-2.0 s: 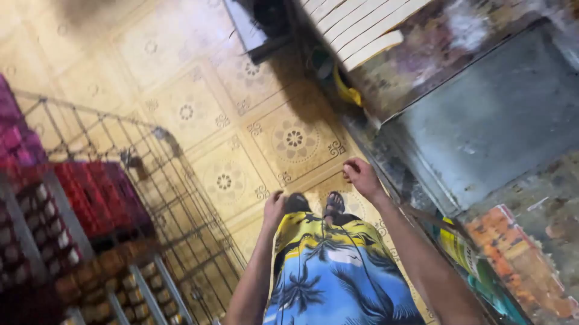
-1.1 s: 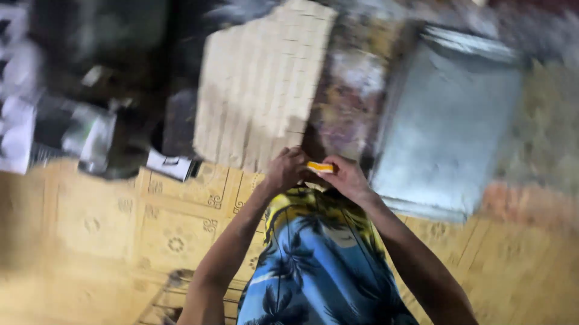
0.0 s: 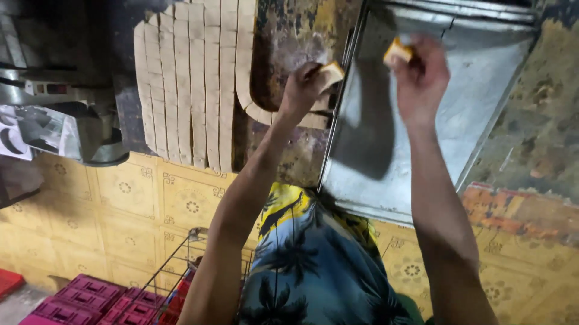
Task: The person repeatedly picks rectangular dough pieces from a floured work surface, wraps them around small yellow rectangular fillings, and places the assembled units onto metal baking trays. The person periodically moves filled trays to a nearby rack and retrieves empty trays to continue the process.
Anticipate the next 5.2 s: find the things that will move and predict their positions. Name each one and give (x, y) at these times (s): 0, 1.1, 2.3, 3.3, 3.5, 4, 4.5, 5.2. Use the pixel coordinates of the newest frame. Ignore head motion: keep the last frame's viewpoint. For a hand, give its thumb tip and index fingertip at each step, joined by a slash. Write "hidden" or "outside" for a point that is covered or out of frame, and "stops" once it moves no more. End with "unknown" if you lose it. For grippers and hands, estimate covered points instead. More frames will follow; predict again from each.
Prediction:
long scored dough strip: (246, 97) (246, 97) (234, 85) (250, 89) (250, 89) (250, 89) (250, 89) (241, 78)
square dough piece with yellow filling: (396, 52) (381, 24) stops
square dough piece with yellow filling: (330, 74) (412, 30) stops
square dough piece with yellow filling: hidden hidden hidden (413, 96) (427, 99) (479, 40) stops
square dough piece with yellow filling: hidden hidden hidden (395, 95) (399, 85) (457, 74) (515, 42) (515, 42)
left hand: (327, 76)/(326, 72) (328, 78)/(326, 68) (297, 122)/(301, 110) (408, 97)/(408, 82) (411, 90)/(409, 80) (473, 73)/(469, 54) (441, 60)/(452, 32) (250, 129)/(250, 118)
right hand: (397, 55)/(413, 41) (463, 45)/(459, 42) (313, 102)/(296, 90) (416, 101)/(427, 86) (434, 101)/(439, 92) (483, 74)/(489, 61) (487, 77)/(476, 96) (269, 144)/(263, 129)

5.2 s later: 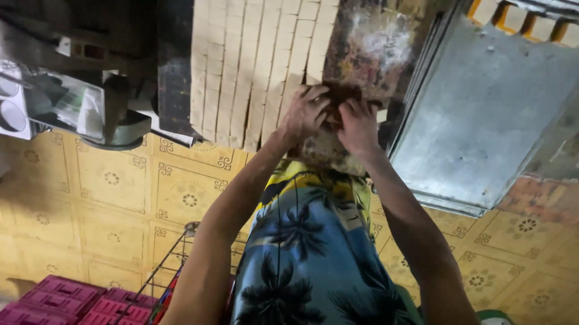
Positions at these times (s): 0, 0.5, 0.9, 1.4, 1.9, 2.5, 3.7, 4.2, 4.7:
long scored dough strip: (317, 59) (323, 67) (326, 42) (326, 42) (326, 42) (326, 42) (321, 43) (341, 50) (321, 50)
square dough piece with yellow filling: hidden hidden (447, 99) (468, 42) stops
square dough piece with yellow filling: hidden hidden hidden (457, 88) (494, 49) stops
square dough piece with yellow filling: hidden hidden hidden hidden (476, 82) (521, 55) stops
square dough piece with yellow filling: hidden hidden hidden hidden hidden (486, 80) (548, 63) stops
left hand: (327, 114)/(331, 101) (402, 124)/(397, 114) (437, 86)/(434, 81) (468, 85)/(469, 64) (488, 83)/(495, 59) (512, 77)/(522, 62) outside (350, 29)/(352, 22) (380, 48)/(383, 24)
right hand: (341, 130)/(343, 114) (408, 116)/(419, 104) (455, 101)/(473, 91) (475, 87)/(481, 76) (526, 71)/(530, 58) outside outside (361, 37)/(371, 10) (383, 94)/(381, 92)

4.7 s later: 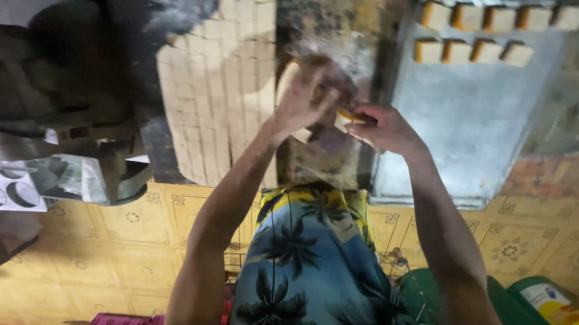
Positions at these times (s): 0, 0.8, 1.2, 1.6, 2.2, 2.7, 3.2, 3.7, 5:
long scored dough strip: (288, 86) (285, 100) (285, 100) (285, 100) (285, 100) (285, 100) (285, 100) (287, 100) (420, 122)
square dough piece with yellow filling: hidden (474, 131) (494, 113) (466, 116) (552, 53) stops
square dough piece with yellow filling: hidden hidden hidden hidden (444, 115) (440, 88) (421, 83) stops
square dough piece with yellow filling: hidden hidden hidden hidden (424, 111) (383, 98) (445, 85) (453, 82) (453, 82)
left hand: (335, 88)/(333, 65) (480, 125)/(455, 111) (442, 127)/(438, 115) (472, 125)/(468, 105) (469, 120)/(457, 100) (409, 101)/(400, 92) (416, 111)/(414, 95) (280, 109)/(273, 91) (444, 126)/(429, 110)
right hand: (350, 128)/(349, 123) (490, 140)/(501, 132) (529, 116)/(532, 107) (493, 130)/(491, 110) outside (466, 96)/(473, 89) (473, 91)/(475, 90) (307, 80)/(317, 60) (496, 116)/(518, 107)

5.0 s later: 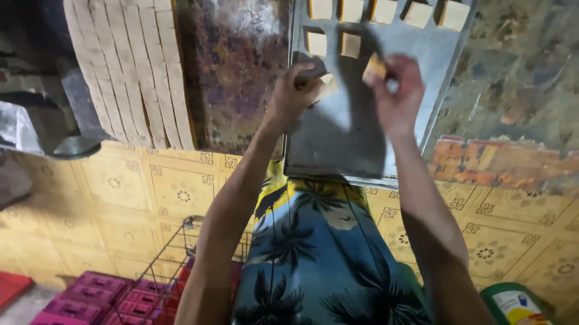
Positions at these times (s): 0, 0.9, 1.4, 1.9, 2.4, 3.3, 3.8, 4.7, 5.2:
long scored dough strip: (324, 86) (357, 76) (380, 90) hidden hidden hidden hidden hidden hidden
long scored dough strip: (175, 68) (175, 68) (175, 68) (175, 68) (175, 68) (175, 68) (175, 68) (156, 39) (137, 17)
square dough piece with yellow filling: (375, 70) (378, 43) stops
square dough piece with yellow filling: hidden (388, 87) (405, 48) stops
square dough piece with yellow filling: hidden hidden hidden hidden hidden (315, 100) (367, 79) stops
left hand: (320, 83)/(315, 67) (359, 73)/(350, 63) (382, 93)/(376, 79) (315, 76)/(306, 58) (262, 113)/(261, 107) (301, 101)/(295, 83) (339, 79)/(342, 73) outside outside
right hand: (372, 73)/(388, 63) (387, 92)/(393, 79) (394, 93)/(396, 83) (453, 49)/(457, 37) (278, 126)/(281, 116) (332, 73)/(337, 60) (372, 76)/(377, 69) outside outside

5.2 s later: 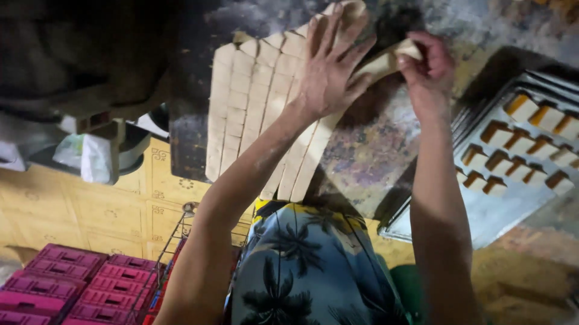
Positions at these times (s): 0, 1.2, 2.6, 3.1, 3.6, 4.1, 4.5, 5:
long scored dough strip: (333, 117) (323, 139) (332, 144) (314, 161) stops
square dough piece with yellow filling: hidden hidden hidden hidden (466, 224) (522, 200) stops
square dough piece with yellow filling: hidden hidden hidden hidden hidden (468, 219) (517, 227) (540, 205)
square dough piece with yellow filling: hidden hidden hidden hidden hidden hidden (475, 207) (462, 222)
left hand: (373, 75)/(375, 34) (363, 79)/(366, 62) (344, 153)/(351, 127) (397, 213)/(393, 195) (475, 238)/(477, 224) (479, 239)/(481, 224) (501, 228)/(493, 212) (471, 236)/(470, 226)
right hand: (402, 56)/(417, 34) (455, 62)/(437, 60) (354, 161)/(355, 138) (394, 225)/(391, 205) (479, 243)/(487, 233) (541, 215)/(552, 213) (530, 241)/(546, 244) (481, 243)/(489, 236)

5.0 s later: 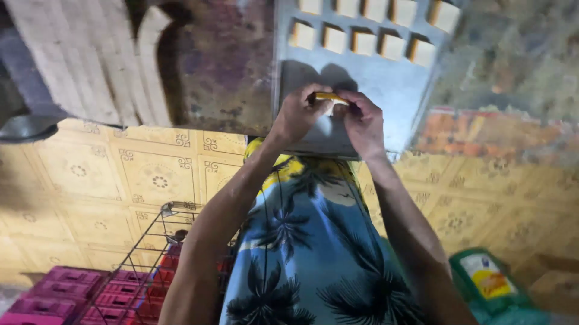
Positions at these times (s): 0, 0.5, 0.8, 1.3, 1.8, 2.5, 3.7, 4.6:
long scored dough strip: (150, 65) (150, 65) (150, 65) (150, 65) (182, 84) (331, 111) (297, 112) (325, 119)
square dough piece with yellow filling: (338, 101) (295, 70) (300, 60) stops
square dough piece with yellow filling: (323, 99) (288, 90) (333, 75) (330, 63) stops
square dough piece with yellow filling: hidden hidden hidden hidden hidden hidden (385, 95) (381, 83)
left hand: (328, 101)/(325, 88) (279, 91)/(275, 75) (294, 86)/(301, 75) (163, 89)/(161, 76) (143, 90)/(127, 70) (316, 117)/(322, 103) (329, 113)/(332, 95) (324, 126)/(332, 116)
right hand: (343, 106)/(341, 90) (289, 84)/(290, 72) (330, 73)/(334, 67) (191, 56)/(204, 44) (149, 89)/(154, 73) (340, 115)/(347, 102) (377, 95)/(386, 87) (359, 117)/(364, 104)

